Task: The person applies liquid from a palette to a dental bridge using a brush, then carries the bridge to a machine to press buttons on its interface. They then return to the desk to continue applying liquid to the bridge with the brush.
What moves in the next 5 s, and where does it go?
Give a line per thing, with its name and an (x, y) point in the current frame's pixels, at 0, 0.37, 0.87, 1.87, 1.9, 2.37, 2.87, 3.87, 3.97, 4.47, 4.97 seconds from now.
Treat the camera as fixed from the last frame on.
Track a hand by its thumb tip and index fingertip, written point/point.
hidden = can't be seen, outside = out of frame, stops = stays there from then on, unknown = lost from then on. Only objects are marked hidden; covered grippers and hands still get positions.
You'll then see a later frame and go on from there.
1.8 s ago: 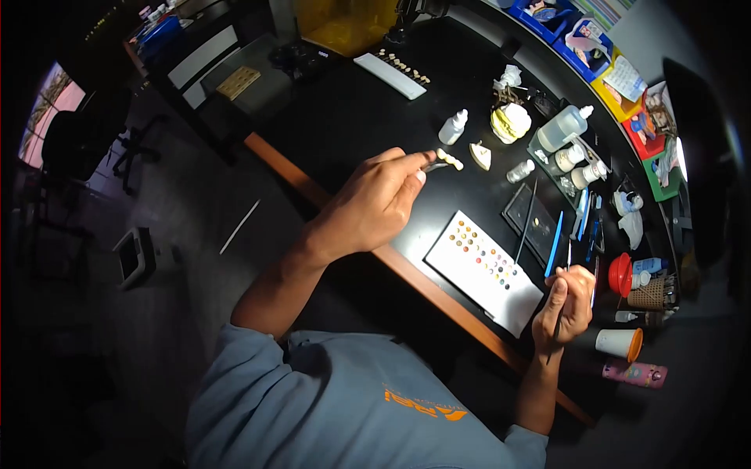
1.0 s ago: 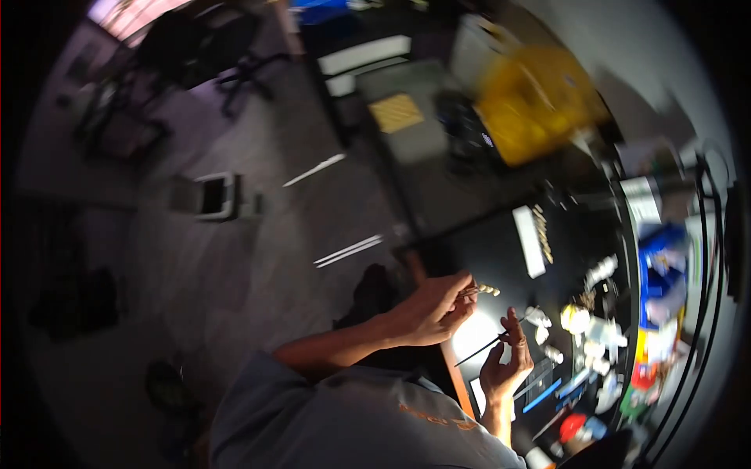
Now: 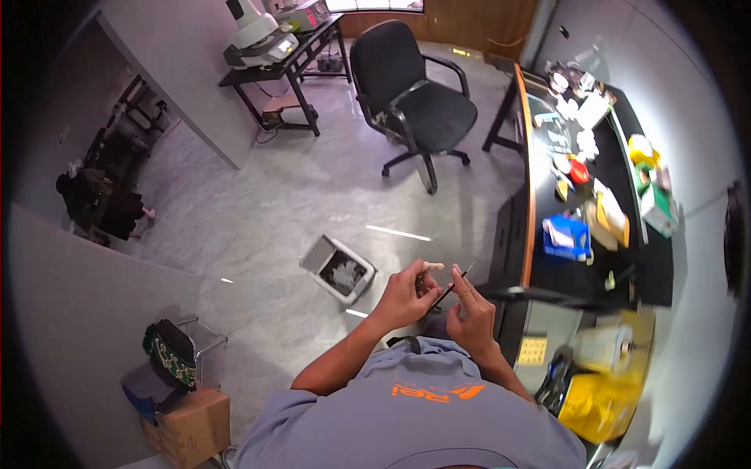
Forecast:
white dental bridge: (433, 266) (366, 122) (291, 54) (258, 41) (259, 40) (263, 39) (262, 38) (274, 35) stops
thin black brush: (449, 290) (386, 127) (309, 51) (270, 40) (271, 40) (275, 39) (275, 39) (286, 38) stops
metal tweezers: (421, 280) (362, 134) (292, 59) hidden hidden hidden hidden hidden hidden hidden hidden
left hand: (441, 292)/(436, 273) (383, 136)/(372, 127) (307, 58)/(294, 56) (271, 41)/(262, 41) (271, 41)/(263, 40) (275, 40)/(267, 40) (275, 39)/(267, 39) (286, 38)/(278, 36) stops
right hand: (458, 307)/(455, 269) (400, 137)/(383, 107) (321, 47)/(310, 36) (289, 49)/(289, 41) (289, 49)/(289, 41) (294, 51)/(297, 43) stops

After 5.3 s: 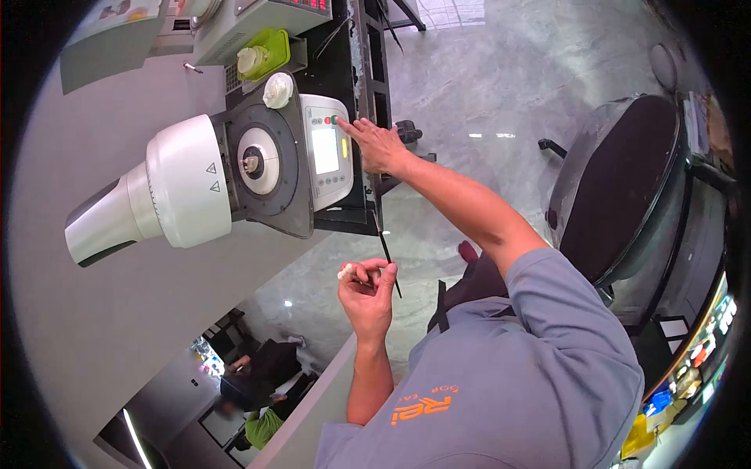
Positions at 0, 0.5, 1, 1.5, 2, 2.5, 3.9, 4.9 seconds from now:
white dental bridge: (345, 272) (342, 257) (338, 249) (341, 265) (424, 327) (536, 414) (583, 467) outside
thin black brush: (388, 256) (386, 246) (382, 241) (381, 263) (449, 340) (528, 422) (576, 468) outside
metal tweezers: hidden hidden hidden hidden (416, 334) (526, 416) hidden hidden
left hand: (393, 267)/(365, 279) (389, 255)/(362, 266) (385, 250)/(358, 261) (385, 273)/(360, 280) (439, 344)/(419, 340) (524, 423)/(529, 418) (576, 467)/(582, 467) outside
right hand: (369, 159)/(337, 120) (369, 159)/(336, 120) (371, 156)/(337, 120) (400, 170)/(400, 134) (469, 340)/(470, 338) (516, 431)/(526, 438) (556, 465)/(557, 467) outside

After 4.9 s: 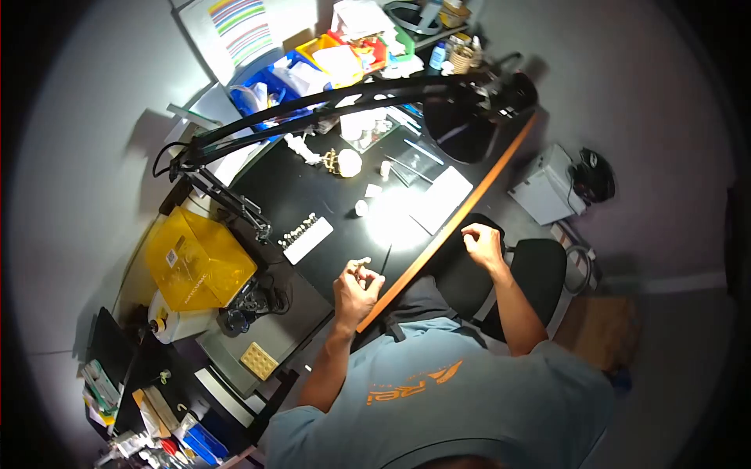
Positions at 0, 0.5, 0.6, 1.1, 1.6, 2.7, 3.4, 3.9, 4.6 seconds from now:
white dental bridge: (363, 261) (387, 214) (392, 205) (412, 166) (433, 169) (424, 170) (442, 181) (443, 183) (446, 187)
thin black brush: (385, 263) (389, 217) (394, 207) (421, 199) (445, 192) (459, 148) (474, 173) (475, 179) (475, 180)
metal tweezers: hidden hidden hidden hidden hidden (421, 174) (436, 182) (439, 185) (441, 188)
left hand: (380, 277)/(369, 264) (382, 225)/(375, 221) (384, 215)/(380, 212) (418, 180)/(411, 181) (448, 183)/(434, 184) (421, 176)/(418, 170) (436, 190)/(435, 177) (438, 193)/(438, 177) (435, 195)/(435, 186)
right hand: (467, 234)/(464, 230) (480, 150)/(479, 149) (477, 139)/(475, 136) (459, 166)/(454, 167) (447, 174)/(445, 170) (446, 150)/(443, 150) (460, 179)/(464, 177) (461, 184)/(465, 182) (460, 185)/(464, 182)

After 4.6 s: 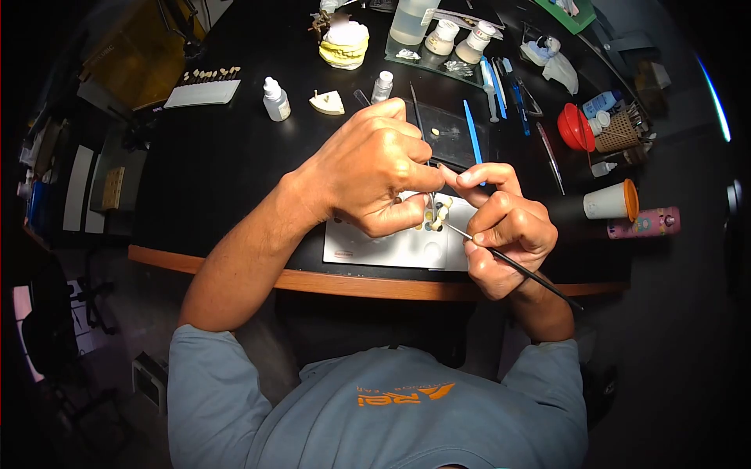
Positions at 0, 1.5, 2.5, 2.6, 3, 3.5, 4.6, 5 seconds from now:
left hand: (404, 203)/(423, 187) (407, 200)/(429, 186) (416, 198)/(437, 186) (416, 197)/(434, 187) (416, 199)/(431, 185) (413, 201)/(437, 183) (405, 209)/(451, 186) (408, 210)/(449, 186)

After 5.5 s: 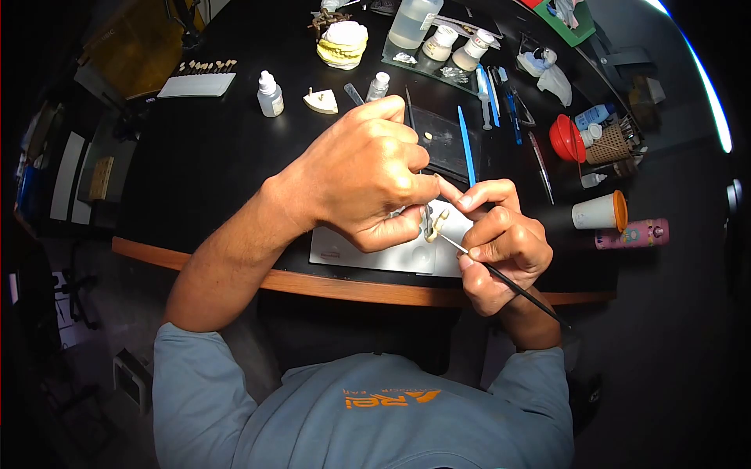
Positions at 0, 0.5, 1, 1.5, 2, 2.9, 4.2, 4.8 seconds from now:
white dental bridge: (438, 225) (438, 224) (439, 223) (439, 222) (439, 222) (448, 210) (447, 221) (444, 227)
metal tweezers: (425, 215) (425, 214) (425, 214) (426, 213) (426, 213) (435, 199) (434, 207) (433, 211)
left hand: (401, 211)/(406, 195) (401, 211)/(405, 194) (408, 208)/(415, 191) (409, 210)/(419, 192) (403, 209)/(414, 192) (413, 203)/(456, 198) (407, 214)/(437, 189) (405, 212)/(441, 194)
right hand: (465, 258)/(476, 255) (466, 252)/(478, 255) (464, 259)/(480, 260) (460, 261)/(477, 261) (457, 262)/(473, 262) (466, 252)/(487, 250) stops

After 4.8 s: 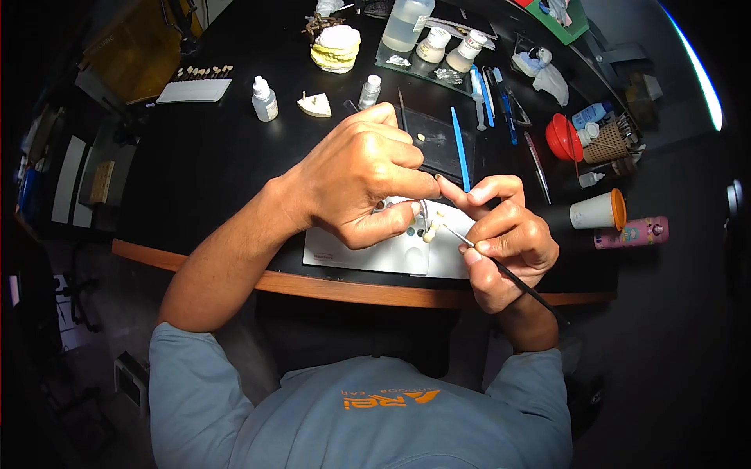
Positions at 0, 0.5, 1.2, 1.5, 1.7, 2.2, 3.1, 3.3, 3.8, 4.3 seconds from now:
white dental bridge: (434, 226) (430, 233) stops
metal tweezers: (422, 211) (419, 218) (415, 225) (415, 226) (416, 226) (422, 220) stops
left hand: (394, 213)/(431, 194) (390, 220)/(416, 200) (385, 222)/(392, 204) (387, 226)/(388, 207) (386, 223)/(389, 205) (391, 220)/(422, 199) (393, 223)/(424, 196) (393, 223)/(424, 196) (398, 218)/(408, 205) (395, 219)/(407, 204)

